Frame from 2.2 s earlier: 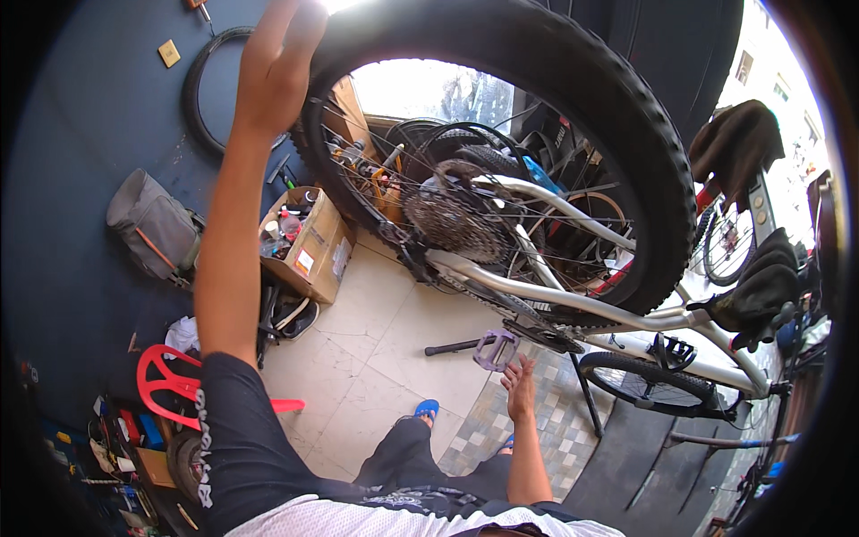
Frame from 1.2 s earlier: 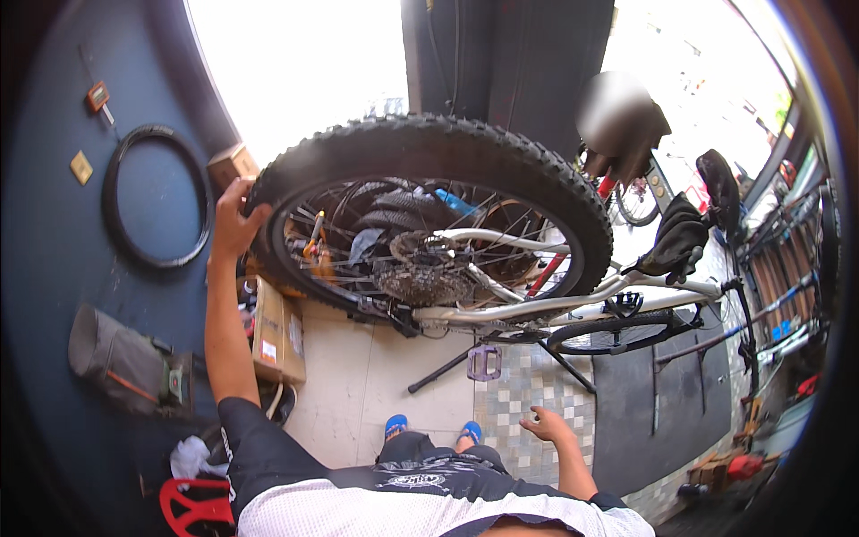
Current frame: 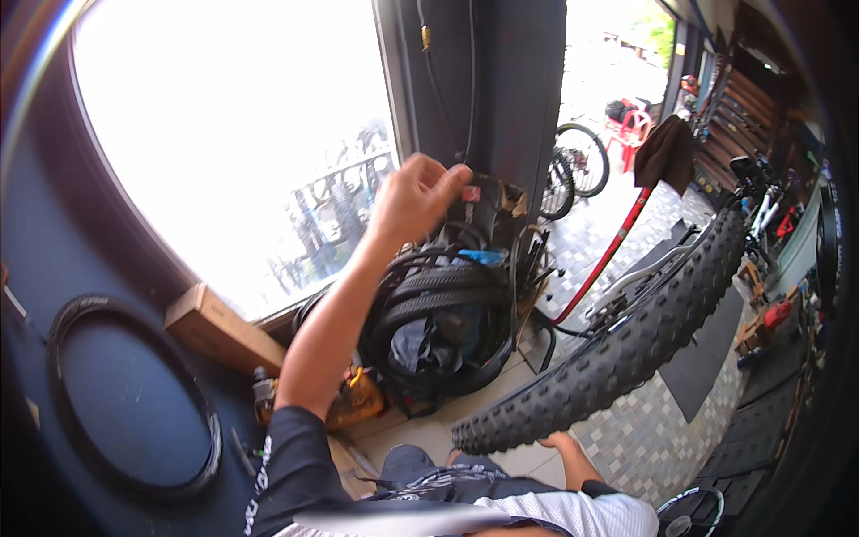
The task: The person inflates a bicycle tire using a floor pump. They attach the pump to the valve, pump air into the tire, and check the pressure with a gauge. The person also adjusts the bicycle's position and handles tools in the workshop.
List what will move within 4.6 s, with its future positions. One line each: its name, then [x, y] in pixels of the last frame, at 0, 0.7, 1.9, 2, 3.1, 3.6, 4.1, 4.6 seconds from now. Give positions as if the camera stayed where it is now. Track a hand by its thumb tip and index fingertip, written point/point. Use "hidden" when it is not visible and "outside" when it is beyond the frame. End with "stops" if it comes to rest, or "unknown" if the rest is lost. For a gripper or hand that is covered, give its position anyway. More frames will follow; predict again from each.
blue tire inflator with gauge and hose: hidden outside [170, 464] [160, 475] [575, 508] [561, 504] [546, 497] [557, 494]
left hand: [464, 173]/[440, 183] [449, 28]/[429, 30] [255, 457]/[269, 448] [243, 478]/[257, 475] [483, 524]/[494, 510] [575, 465]/[551, 472] [526, 456]/[508, 474] [555, 393]/[540, 341]
right hand: [520, 434]/[530, 423] [514, 460]/[530, 466] [539, 508]/[553, 498] [532, 507]/[545, 494] [531, 530]/[521, 509] [558, 507]/[573, 486] [561, 503]/[580, 477] [545, 508]/[553, 485]

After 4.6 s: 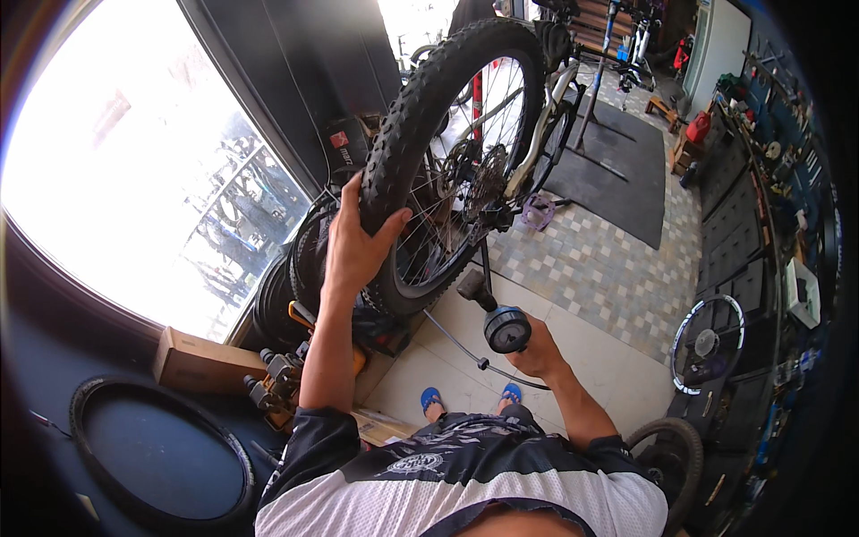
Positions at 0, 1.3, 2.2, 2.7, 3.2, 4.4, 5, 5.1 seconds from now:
blue tire inflator with gauge and hose: [505, 326] [489, 343] [483, 332] [484, 333] [480, 332] hidden [478, 314] [475, 314]
left hand: [398, 207]/[356, 171] [424, 274]/[417, 277] [423, 268]/[423, 272] [422, 249]/[421, 254] [412, 264]/[414, 271] [423, 270]/[420, 275] stops

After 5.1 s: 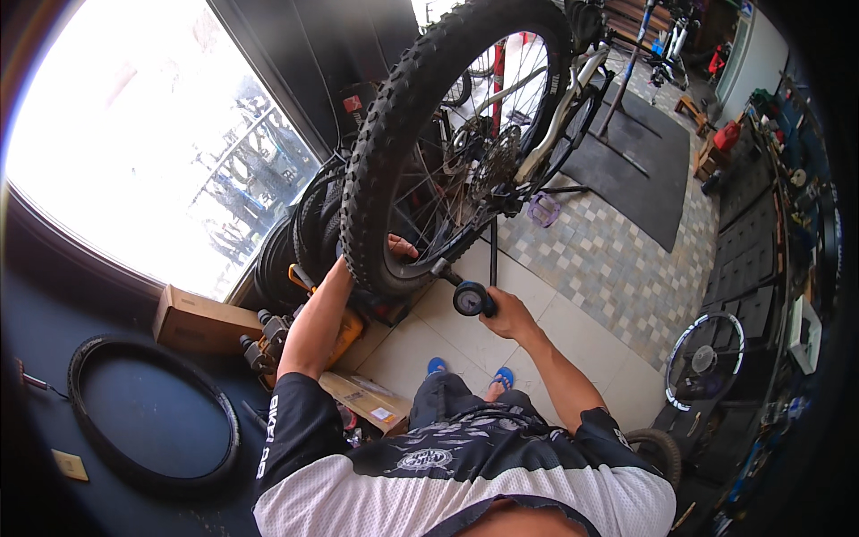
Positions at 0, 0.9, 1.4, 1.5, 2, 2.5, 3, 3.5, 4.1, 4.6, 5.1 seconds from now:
blue tire inflator with gauge and hose: [471, 298] [470, 286] [460, 278] [460, 277] [452, 276] [444, 281] [453, 281] [452, 282] [447, 283] stops
left hand: [416, 248]/[415, 254] [411, 241]/[423, 247] [409, 235]/[424, 232] [409, 233]/[425, 230] [408, 228]/[429, 228] [402, 246]/[410, 244] [421, 221]/[422, 242] [422, 223]/[420, 241] [400, 261]/[354, 235] [390, 250]/[355, 232] [389, 248]/[357, 228]
right hand: [481, 316]/[483, 301] [476, 304]/[477, 290] [471, 296]/[470, 282] [469, 296]/[468, 285] [463, 293]/[464, 279] [457, 299]/[454, 283] [462, 303]/[466, 284] [468, 300]/[472, 284] stops

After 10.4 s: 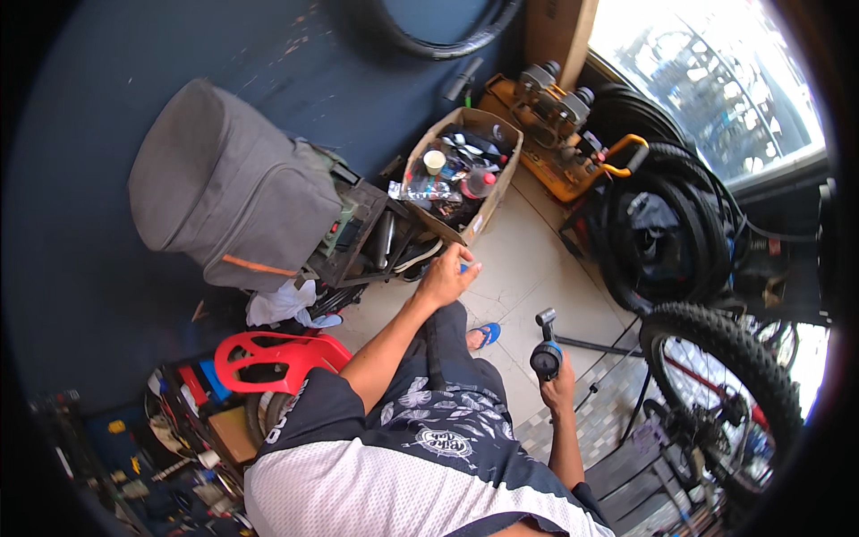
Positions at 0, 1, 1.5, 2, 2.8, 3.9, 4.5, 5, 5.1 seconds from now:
blue tire inflator with gauge and hose: [546, 357] [519, 196] [562, 207] [586, 226] [564, 214] [561, 203] [568, 261] [590, 444] [582, 460]
open cardboard box of trash: [459, 175] [480, 197] [496, 193] stops
black power cord with plug: hidden hidden [429, 193] [425, 194] [407, 185] [394, 178] hidden hidden hidden
left hand: [479, 267]/[465, 260] [428, 174]/[417, 193] [425, 221]/[421, 220] [431, 195]/[430, 203] [411, 186]/[418, 193] [398, 174]/[402, 184] [423, 176]/[423, 180] [515, 280]/[506, 276] [512, 299]/[503, 292]
right hand: [540, 365]/[549, 351] [504, 206]/[518, 194] [553, 216]/[562, 203] [559, 240]/[575, 227] [556, 233]/[570, 219] [551, 215]/[564, 199] [562, 262]/[573, 255] [589, 429]/[604, 432] [589, 444]/[601, 447]

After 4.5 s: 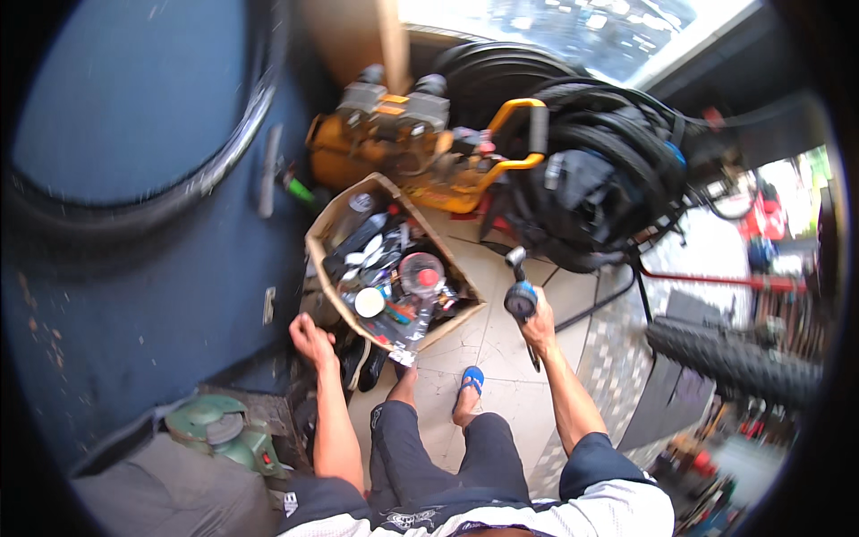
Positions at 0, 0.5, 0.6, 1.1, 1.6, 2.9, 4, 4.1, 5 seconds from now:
bicycle rear wheel with knobby tire: [732, 362] [732, 362] [732, 362] [732, 362] [732, 362] [759, 328] [756, 324] [756, 325] [765, 326]
blue tire inflator with gauge and hose: [521, 299] [650, 448] [649, 457] [650, 451] [643, 442] [677, 383] stops
left hand: [303, 313]/[306, 315] [481, 374]/[467, 373] [489, 391]/[474, 386] [475, 405]/[459, 407] [655, 323]/[642, 318] [731, 365]/[758, 318] [723, 363]/[754, 293] [722, 362]/[754, 292] [740, 368]/[762, 320]
right hand: [515, 306]/[522, 289] [642, 439]/[656, 430] [647, 445]/[660, 436] [645, 448]/[663, 440] [631, 453]/[650, 442] [664, 404]/[679, 392] [665, 407]/[684, 396] stops

